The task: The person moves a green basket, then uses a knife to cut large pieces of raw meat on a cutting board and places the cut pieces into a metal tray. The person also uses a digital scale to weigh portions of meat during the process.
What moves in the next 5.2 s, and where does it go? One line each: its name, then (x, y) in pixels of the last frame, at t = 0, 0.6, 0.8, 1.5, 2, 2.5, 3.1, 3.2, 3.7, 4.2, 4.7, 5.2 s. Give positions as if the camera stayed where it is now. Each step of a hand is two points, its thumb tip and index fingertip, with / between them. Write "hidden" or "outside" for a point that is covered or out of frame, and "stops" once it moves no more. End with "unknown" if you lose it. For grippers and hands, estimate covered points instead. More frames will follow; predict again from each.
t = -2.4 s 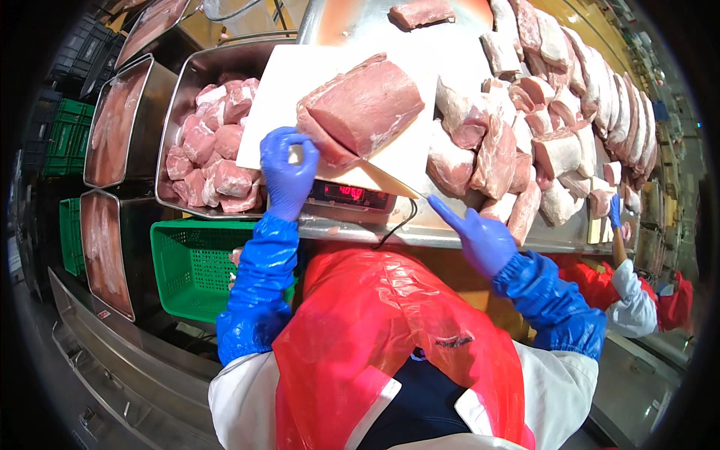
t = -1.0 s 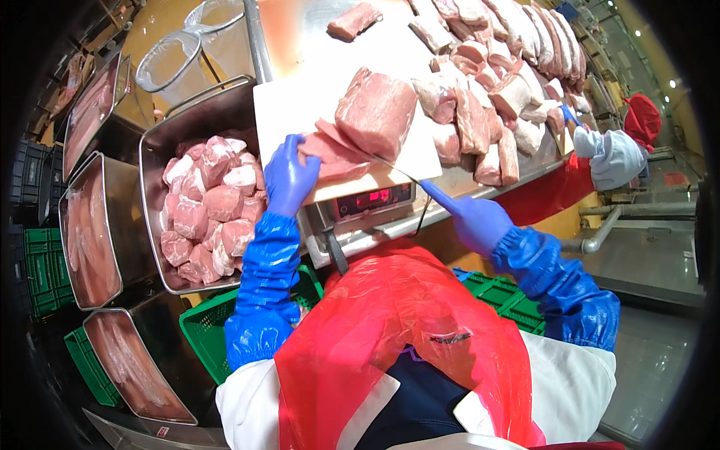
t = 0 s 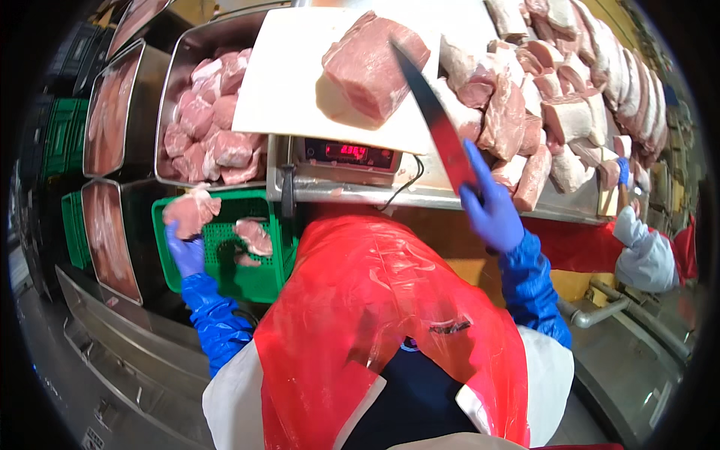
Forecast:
large black-handled knife: (446, 141) (443, 23) (387, 79) (457, 128) (352, 92) (312, 40) (364, 102) (326, 76) (442, 25) (460, 27) (384, 112) (369, 47)
large chunk of raw pork: (374, 65) (366, 62) (372, 51) (372, 51) (372, 51) (372, 51) (372, 51) (372, 51) (372, 51) (389, 63) (385, 56) (385, 56)
broad slice of raw pork: (191, 211) (209, 236) (216, 246) (216, 246) (216, 246) (216, 246) (216, 246) (216, 246) (216, 246) hidden hidden hidden
thin slice of raw pork: hidden hidden hidden (345, 89) (328, 94) (308, 88) (335, 123) (346, 162) (253, 229) hidden hidden hidden
left hand: (179, 218)/(184, 205) (333, 36)/(336, 25) (303, 93)/(297, 86) (351, 99)/(332, 84) (309, 92)/(300, 93) (299, 80)/(290, 78) (327, 152)/(319, 151) (345, 184)/(336, 183) (245, 185)/(241, 181) (360, 67)/(358, 50) (335, 81)/(335, 76) (336, 90)/(325, 78)
right hand: (465, 192)/(465, 147) (433, 34)/(436, 24) (399, 119)/(405, 77) (475, 178)/(482, 131) (393, 154)/(367, 99) (340, 95)/(318, 41) (399, 161)/(375, 108) (352, 114)/(333, 66) (439, 43)/(458, 11) (447, 35)/(478, 22) (413, 155)/(407, 109) (377, 86)/(388, 31)

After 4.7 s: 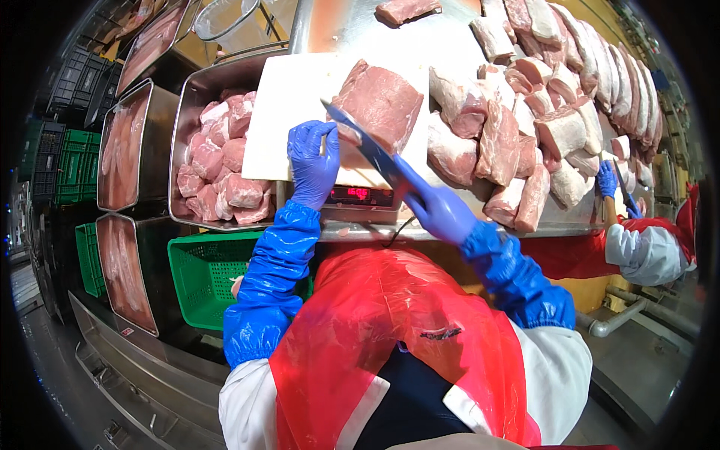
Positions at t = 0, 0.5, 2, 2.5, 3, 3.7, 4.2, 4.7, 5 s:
large black-handled knife: (380, 160) (360, 99) (349, 146) (412, 147) (401, 152) (439, 143) (376, 106) (387, 138) (367, 140)
large chunk of raw pork: (378, 108) (378, 108) (378, 108) (378, 108) (378, 108) (349, 142) (356, 111) stops
small raw pork trimming: (347, 137) (340, 139) (341, 191) (269, 272) (269, 272) hidden hidden hidden hidden
left hand: (334, 132)/(333, 127) (337, 139)/(327, 128) (339, 194)/(330, 200) (284, 201)/(273, 183) (244, 264)/(232, 256) (321, 134)/(304, 118) (327, 143)/(321, 129) (305, 140)/(296, 135) (339, 153)/(336, 150)
right hand: (410, 198)/(400, 155) (370, 136)/(375, 82) (396, 176)/(362, 136) (429, 191)/(428, 142) (412, 192)/(420, 146) (429, 164)/(452, 129) (389, 134)/(391, 91) (406, 171)/(404, 131) (401, 168)/(382, 130)

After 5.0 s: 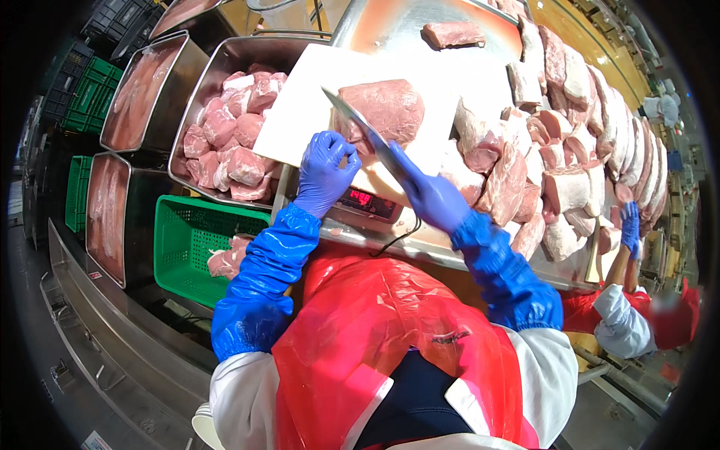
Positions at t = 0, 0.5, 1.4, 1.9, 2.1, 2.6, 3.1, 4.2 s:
large black-handled knife: (381, 148) (389, 128) (362, 172) (371, 125) (383, 194) (363, 116) (399, 224) (407, 206)
thin strip of raw pork: (353, 146) (348, 154) (312, 140) (335, 160) (314, 151) (321, 137) (329, 126) (339, 131)
left hand: (351, 154)/(350, 150) (346, 161)/(343, 149) (294, 132)/(293, 131) (323, 176)/(319, 169) (293, 151)/(290, 147) (321, 147)/(322, 133) (334, 141)/(340, 98) (318, 133)/(316, 121)
right hand: (407, 184)/(399, 142) (398, 186)/(406, 137) (388, 233)/(372, 183) (373, 153)/(390, 112) (415, 245)/(405, 206) (366, 149)/(385, 106) (423, 287)/(415, 238) (451, 256)/(423, 214)

